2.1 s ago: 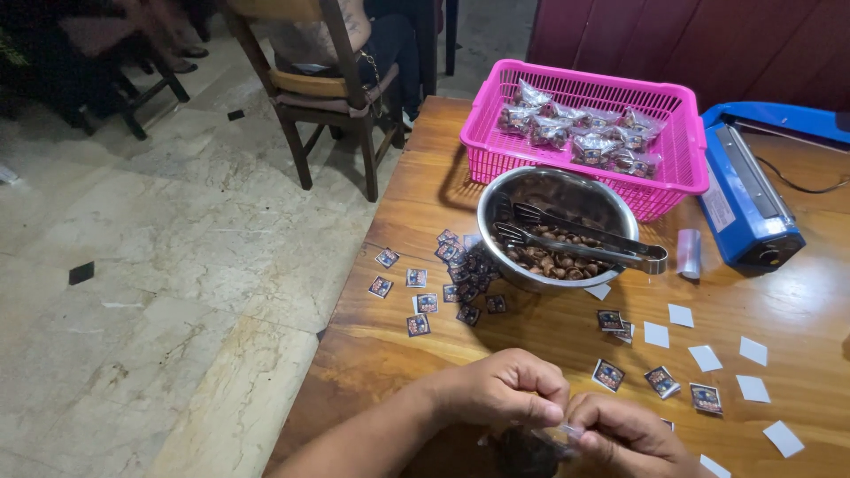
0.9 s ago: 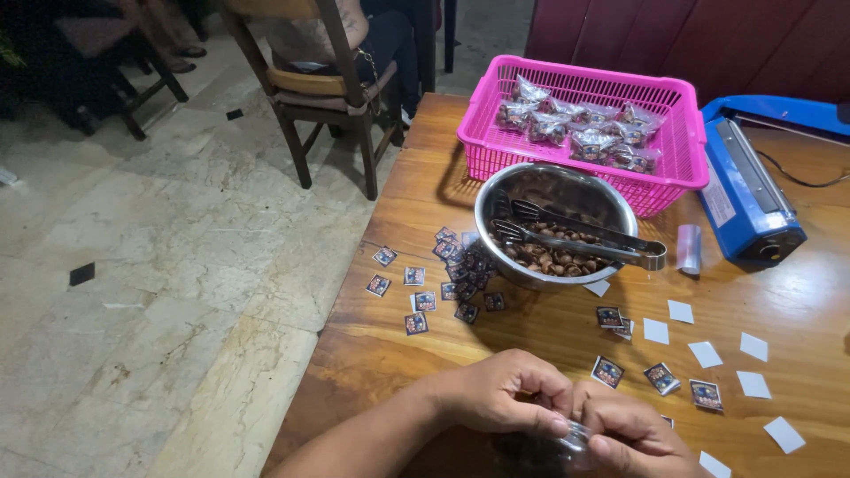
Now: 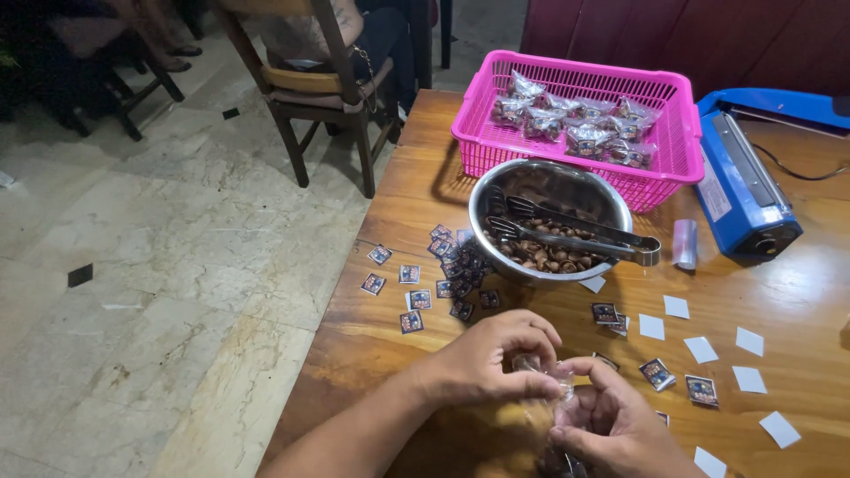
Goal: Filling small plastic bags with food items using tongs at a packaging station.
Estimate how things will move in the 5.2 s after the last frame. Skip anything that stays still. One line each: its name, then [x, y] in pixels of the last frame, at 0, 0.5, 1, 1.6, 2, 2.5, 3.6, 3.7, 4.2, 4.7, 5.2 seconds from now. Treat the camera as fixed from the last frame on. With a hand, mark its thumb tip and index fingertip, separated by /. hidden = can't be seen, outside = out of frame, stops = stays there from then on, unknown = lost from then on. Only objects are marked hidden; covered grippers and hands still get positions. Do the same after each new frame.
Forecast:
small clear plastic bag of brown snacks: [555, 425] [547, 430] [540, 429] [543, 435] [536, 441] [542, 431] [551, 427] [552, 426] [553, 428] [553, 421] [558, 406]
left hand: [557, 387]/[552, 375] [550, 374]/[537, 372] [566, 366]/[529, 373] [563, 355]/[551, 355] [564, 369]/[553, 361] [562, 375]/[556, 336] [538, 344]/[543, 339] [536, 338]/[542, 332] [535, 346]/[539, 329] [528, 322]/[542, 296] [572, 371]/[571, 374]
right hand: [554, 432]/[554, 378] [547, 439]/[549, 378] [543, 445]/[543, 373] [546, 439]/[534, 388] [541, 436]/[522, 415] [544, 419]/[513, 430] [551, 412]/[521, 418] [553, 410]/[524, 415] [557, 407]/[527, 404] [559, 401]/[528, 401] [569, 406]/[551, 379]

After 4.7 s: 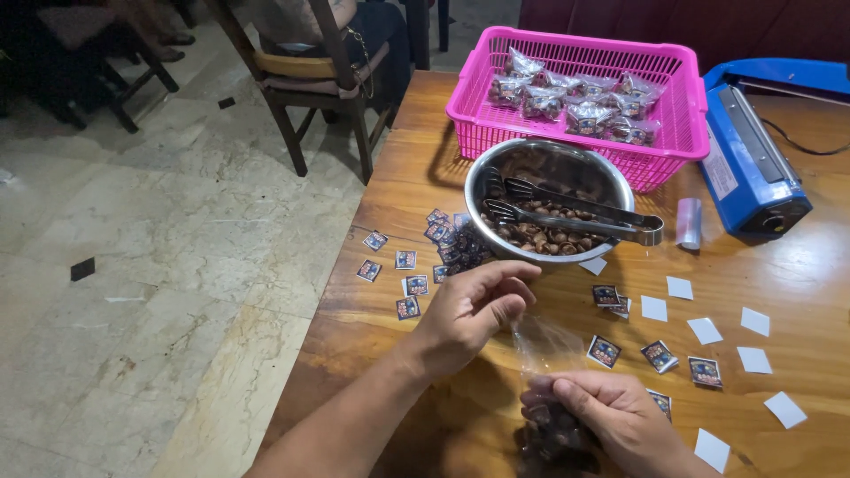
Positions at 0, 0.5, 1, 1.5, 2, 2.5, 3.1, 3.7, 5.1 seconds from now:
small clear plastic bag of brown snacks: [552, 405] [557, 391] [560, 389] [567, 403] [565, 412] [554, 402] [552, 401] [551, 400] [552, 390]
left hand: [524, 306]/[540, 279] [571, 355]/[570, 358] [567, 378]/[572, 353] [563, 384]/[567, 362] [564, 360]/[562, 368] [543, 323]/[550, 325] [517, 324]/[542, 322] [541, 335]/[549, 311] [559, 359]/[579, 314]
right hand: [559, 385]/[528, 386] [568, 390]/[551, 363] [584, 355]/[574, 355] [586, 355]/[575, 352] [573, 365]/[571, 353] [569, 369]/[569, 350] [569, 373]/[558, 374] [571, 373]/[554, 372] [577, 370]/[573, 349]

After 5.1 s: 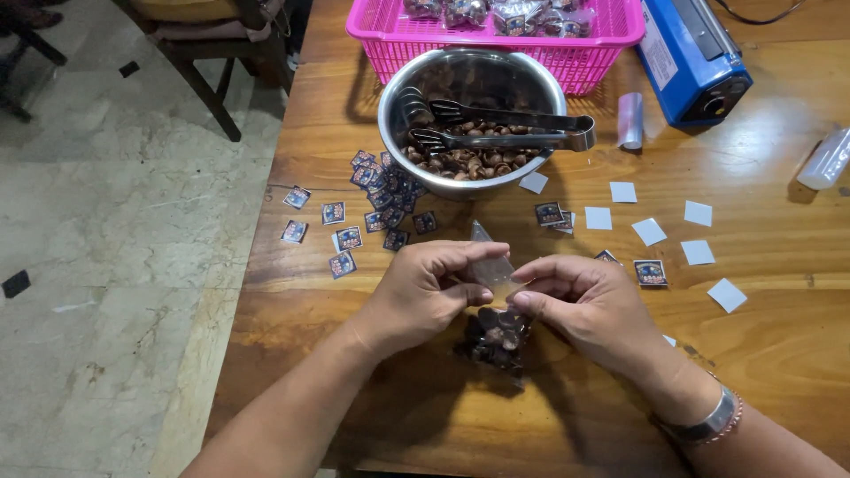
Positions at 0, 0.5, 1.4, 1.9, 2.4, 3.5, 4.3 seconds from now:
small clear plastic bag of brown snacks: [494, 321] [497, 333] [484, 340] [484, 331] [486, 331] [493, 314] [489, 323]
left hand: [495, 289]/[510, 239] [499, 299]/[491, 213] [492, 300]/[506, 301] [486, 291]/[498, 298] [487, 297]/[499, 296] [490, 285]/[498, 271] [486, 323]/[495, 299]
right hand: [519, 297]/[514, 275] [522, 294]/[515, 282] [534, 306]/[520, 311] [527, 300]/[517, 304] [530, 294]/[515, 304] [520, 293]/[523, 283] [517, 299]/[518, 305]

